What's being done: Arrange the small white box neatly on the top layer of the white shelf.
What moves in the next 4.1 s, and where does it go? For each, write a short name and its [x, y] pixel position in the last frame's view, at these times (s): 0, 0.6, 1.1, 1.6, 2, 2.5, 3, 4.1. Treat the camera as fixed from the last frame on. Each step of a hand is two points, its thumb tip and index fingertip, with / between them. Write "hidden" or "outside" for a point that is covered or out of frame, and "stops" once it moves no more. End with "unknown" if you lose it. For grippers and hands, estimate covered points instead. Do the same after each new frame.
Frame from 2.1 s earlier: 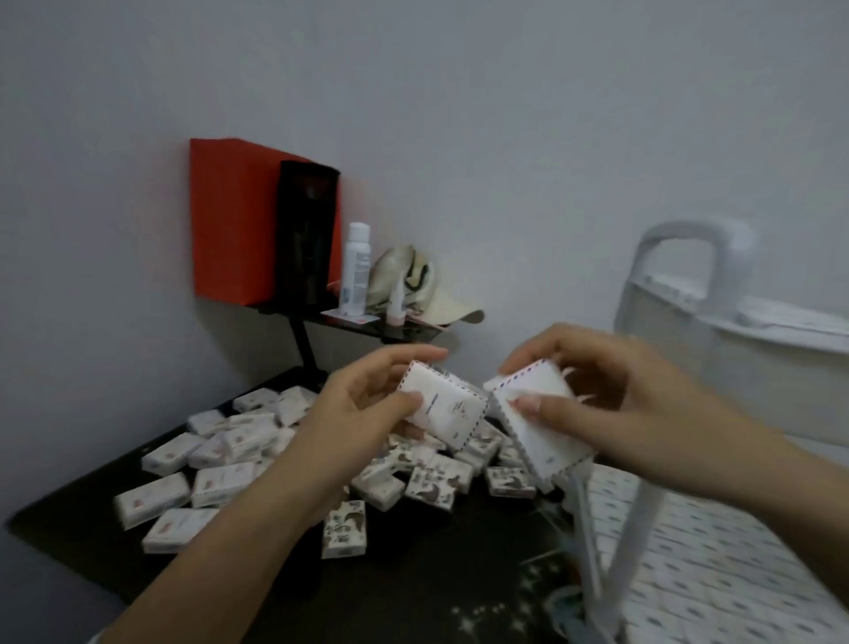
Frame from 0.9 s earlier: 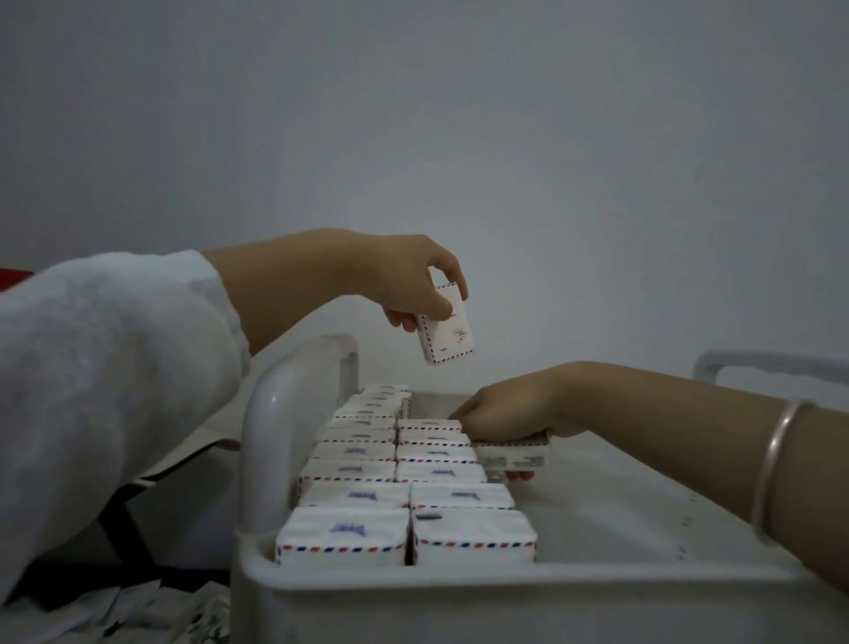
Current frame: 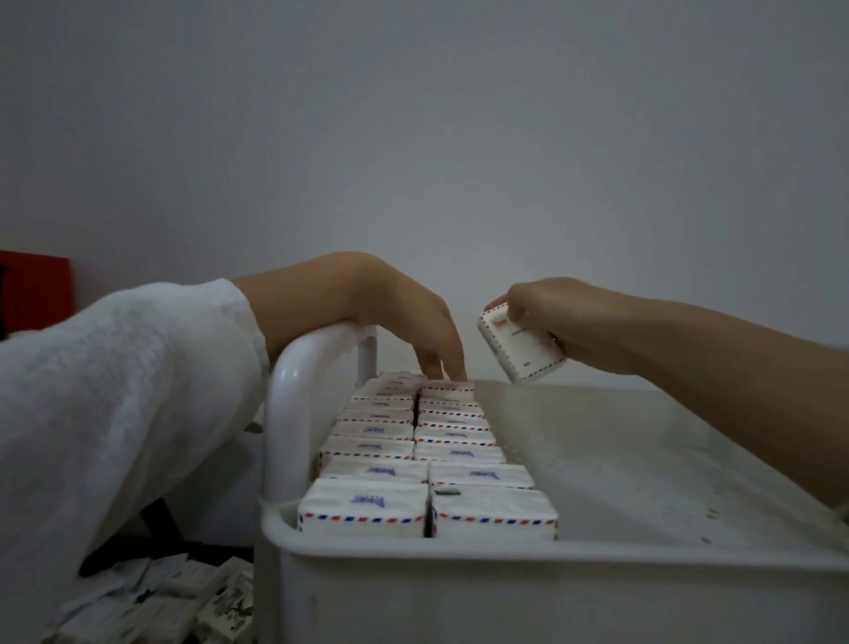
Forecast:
small white box with striped edges: [520, 343] [442, 382] hidden hidden hidden hidden hidden hidden
small white box with striped edges: outside outside outside outside outside outside outside [416, 237]
small white box with striped edges: hidden hidden hidden outside outside outside hidden [440, 365]
left hand: [461, 372]/[459, 383] [422, 270]/[437, 295] [235, 326]/[271, 322] outside outside outside outside [409, 218]/[413, 201]
right hand: [513, 315]/[487, 325] [461, 387]/[439, 380] [446, 309]/[423, 305] outside outside outside outside [443, 367]/[439, 342]

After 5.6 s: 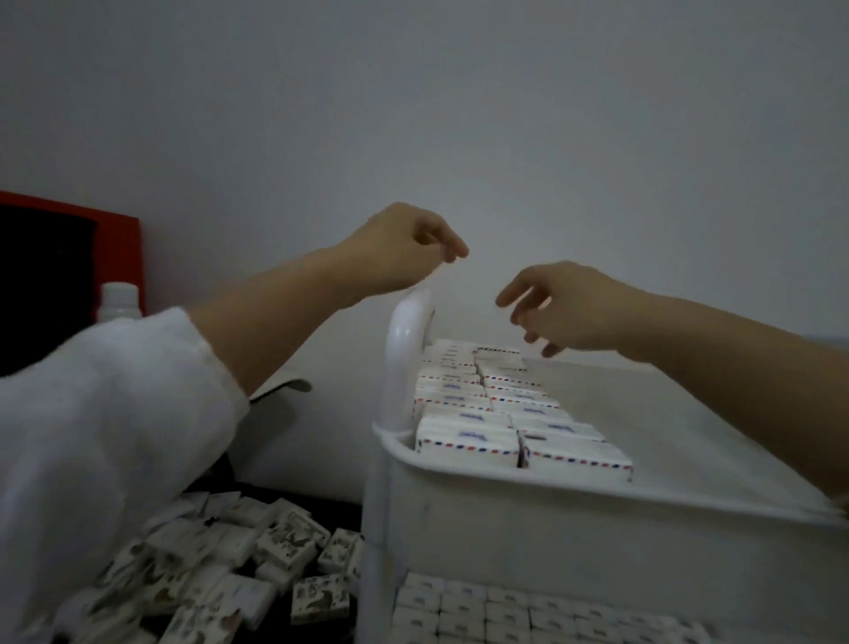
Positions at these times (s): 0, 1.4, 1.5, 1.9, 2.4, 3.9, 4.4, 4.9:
small white box with striped edges: hidden outside outside outside [66, 541] [688, 471] hidden hidden
small white box with striped edges: hidden [23, 585] [33, 581] outside [438, 359] [676, 471] stops
left hand: [439, 249]/[468, 252] outside outside outside [240, 426]/[224, 375] [567, 377]/[659, 427] [114, 624]/[185, 637] [136, 528]/[153, 513]
right hand: [528, 311]/[494, 308] [54, 587]/[39, 522] [55, 589]/[38, 519] outside [399, 389]/[433, 205] [737, 389]/[688, 384] outside [226, 512]/[270, 500]

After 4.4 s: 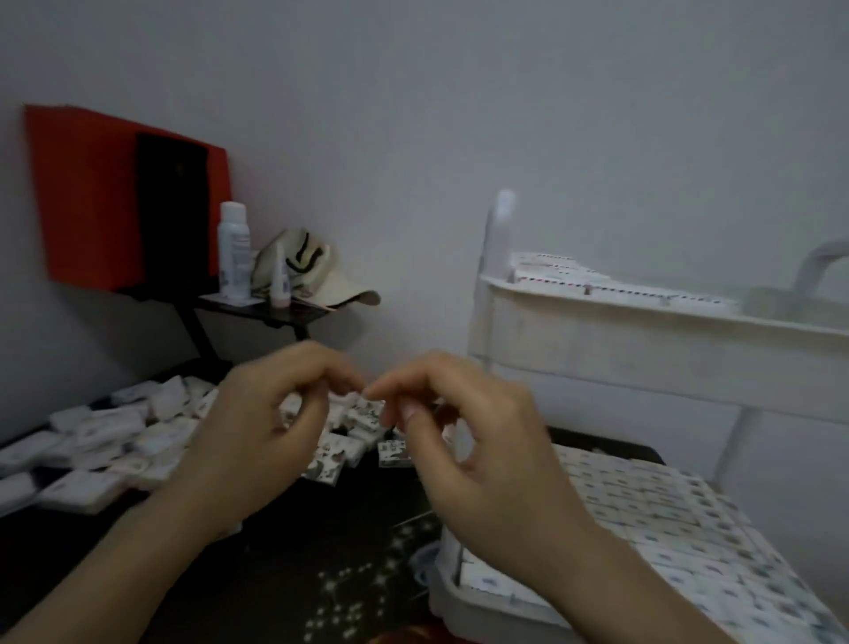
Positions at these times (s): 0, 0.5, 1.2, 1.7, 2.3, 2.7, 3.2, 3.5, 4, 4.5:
small white box with striped edges: hidden hidden hidden [305, 451] [289, 467] [289, 461] [359, 304] [561, 155] [651, 196] [639, 256]
small white box with striped edges: hidden hidden [325, 419] [342, 462] [338, 441] [326, 468] [462, 291] [698, 181] [662, 275] [667, 289]
left hand: [326, 383]/[370, 390] [270, 385]/[279, 378] [303, 403]/[307, 409] [325, 410]/[341, 436] [300, 475]/[305, 443] [298, 472]/[301, 430] [361, 321]/[392, 267] [564, 157]/[567, 77] [658, 178]/[663, 153] [642, 255]/[653, 221]
right hand: [403, 398]/[366, 393] [326, 386]/[353, 384] [309, 415]/[330, 409] [318, 461]/[350, 446] [303, 463]/[339, 398] [309, 473]/[329, 434] [442, 268]/[450, 233] [688, 176]/[721, 142] [670, 258]/[653, 253] [677, 245]/[647, 269]

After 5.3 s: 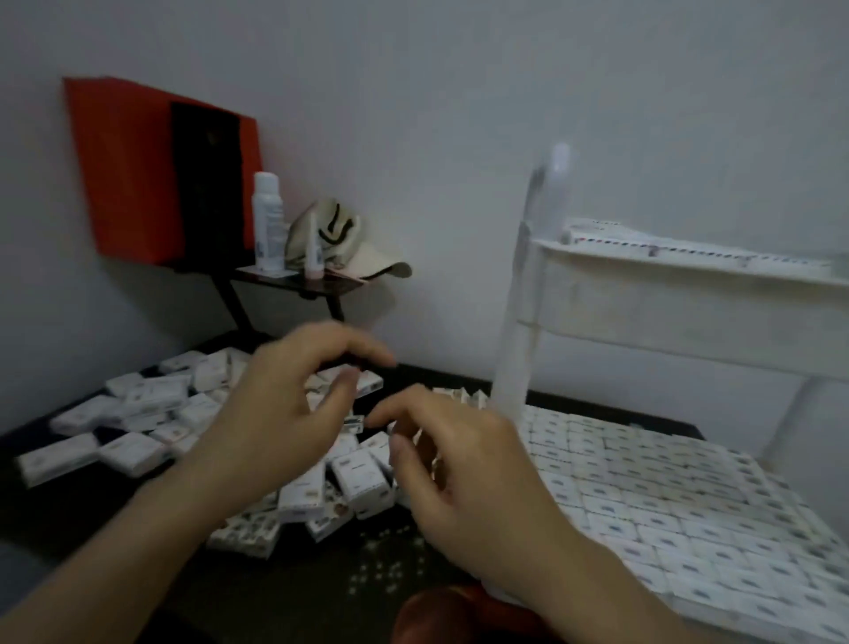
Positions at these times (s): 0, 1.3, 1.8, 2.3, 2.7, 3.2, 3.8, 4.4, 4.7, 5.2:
small white box with striped edges: [302, 490] [325, 429] [638, 118] [696, 129] [688, 203] [674, 243] hidden hidden hidden hidden
small white box with striped edges: [359, 478] [398, 433] [783, 106] [689, 234] [690, 253] hidden hidden hidden hidden hidden
small white box with striped edges: hidden [357, 485] [357, 485] [357, 485] [357, 485] [357, 485] [357, 485] [366, 493] [375, 495] [389, 461]
left hand: [357, 361]/[397, 359] [347, 426]/[344, 382] [694, 108]/[691, 81] [715, 99]/[693, 84] [689, 186]/[684, 172] [652, 229]/[666, 232] [348, 373]/[369, 364] [327, 452]/[334, 435] [339, 459]/[339, 444] [353, 466]/[357, 424]
right hand: [384, 432]/[361, 419] [378, 427]/[388, 386] [782, 91]/[838, 19] [689, 232]/[677, 213] [704, 232]/[679, 245] [719, 195]/[695, 181] [400, 398]/[349, 390] [354, 490]/[352, 442] [349, 506]/[360, 453] [366, 443]/[361, 413]

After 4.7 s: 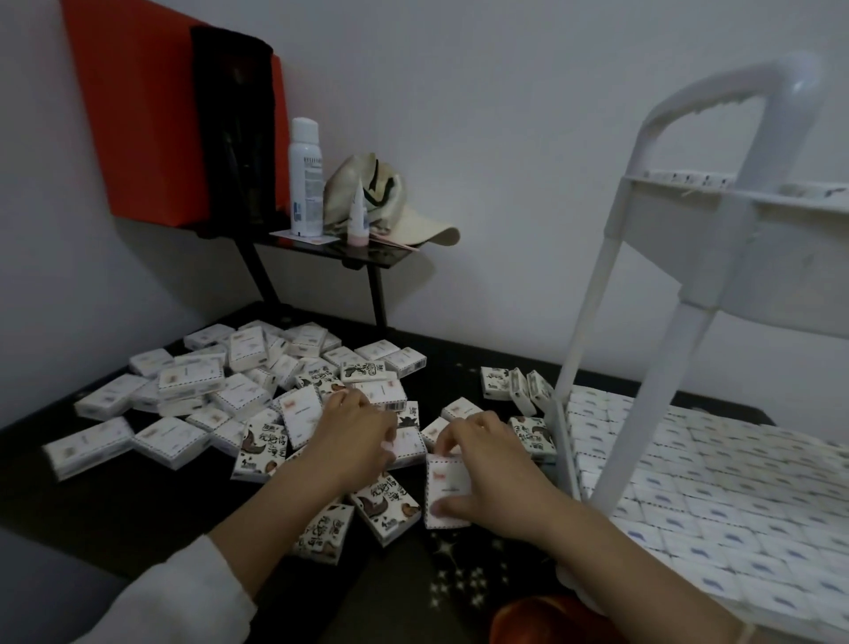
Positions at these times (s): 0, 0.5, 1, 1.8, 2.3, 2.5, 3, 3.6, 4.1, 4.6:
small white box with striped edges: [405, 447] [426, 441] hidden outside outside hidden hidden hidden hidden hidden
small white box with striped edges: [448, 490] [496, 466] outside outside outside [828, 188] hidden hidden hidden hidden
small white box with striped edges: [436, 433] [436, 433] [436, 433] [436, 433] [436, 433] [436, 433] [436, 433] [436, 433] [423, 467] [409, 440]
small white box with striped edges: [463, 412] [463, 412] [463, 412] [463, 412] [463, 412] [463, 412] [463, 412] [463, 412] [452, 410] [433, 388]
left hand: [399, 447]/[397, 429] [423, 458]/[425, 411] [621, 289]/[723, 209] outside [831, 163]/[847, 198] [841, 145]/outside outside [406, 452]/[445, 434] [426, 470]/[414, 405] [415, 454]/[409, 402]
right hand: [423, 503]/[430, 444] [471, 445]/[458, 407] outside outside outside/[836, 119] [831, 185]/[785, 178] outside [479, 399]/[451, 372] [458, 419]/[461, 381] [413, 382]/[432, 341]

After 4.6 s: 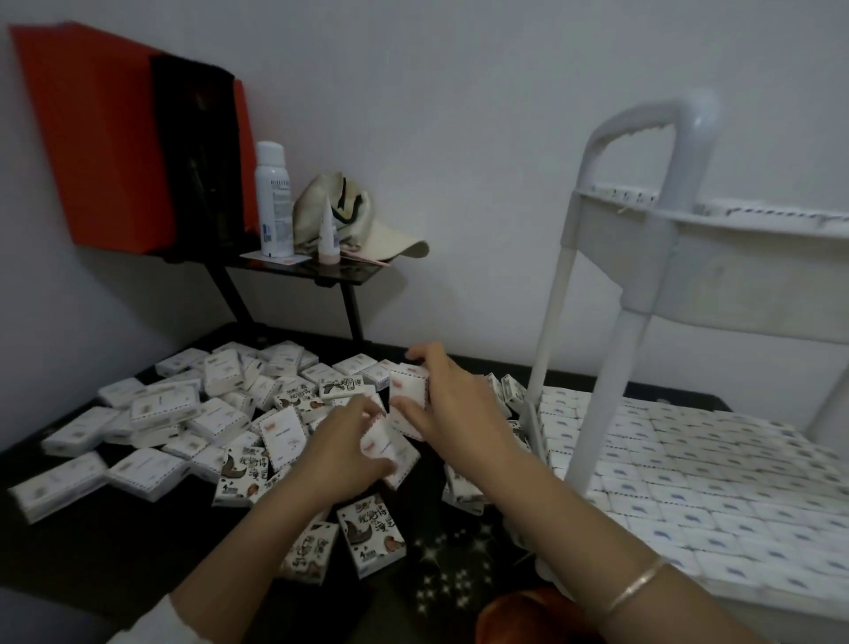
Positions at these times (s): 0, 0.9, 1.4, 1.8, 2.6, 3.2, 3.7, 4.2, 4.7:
small white box with striped edges: [390, 450] [803, 54] [747, 152] [716, 195] hidden hidden hidden hidden hidden
small white box with striped edges: [409, 398] outside outside [781, 166] [717, 196] hidden hidden hidden hidden
small white box with striped edges: [284, 437] [284, 437] [284, 437] [284, 437] [284, 437] [284, 437] [286, 436] [293, 416] [581, 143]
small white box with striped edges: [360, 408] [360, 408] [360, 408] [360, 408] [360, 408] [360, 408] [358, 411] [354, 407] outside
left hand: [396, 464]/[388, 413] [825, 28]/outside [753, 137]/[778, 108] [737, 190]/[736, 171] [773, 10]/[832, 14] [305, 394]/[340, 403] [269, 419]/[275, 387] [301, 420]/[303, 383] [554, 125]/[638, 42]
right hand: [389, 394]/[406, 353] outside outside [758, 148]/[763, 127] [749, 157]/[724, 168] [407, 333]/[391, 342] [363, 405]/[374, 366] [350, 413]/[352, 374] outside

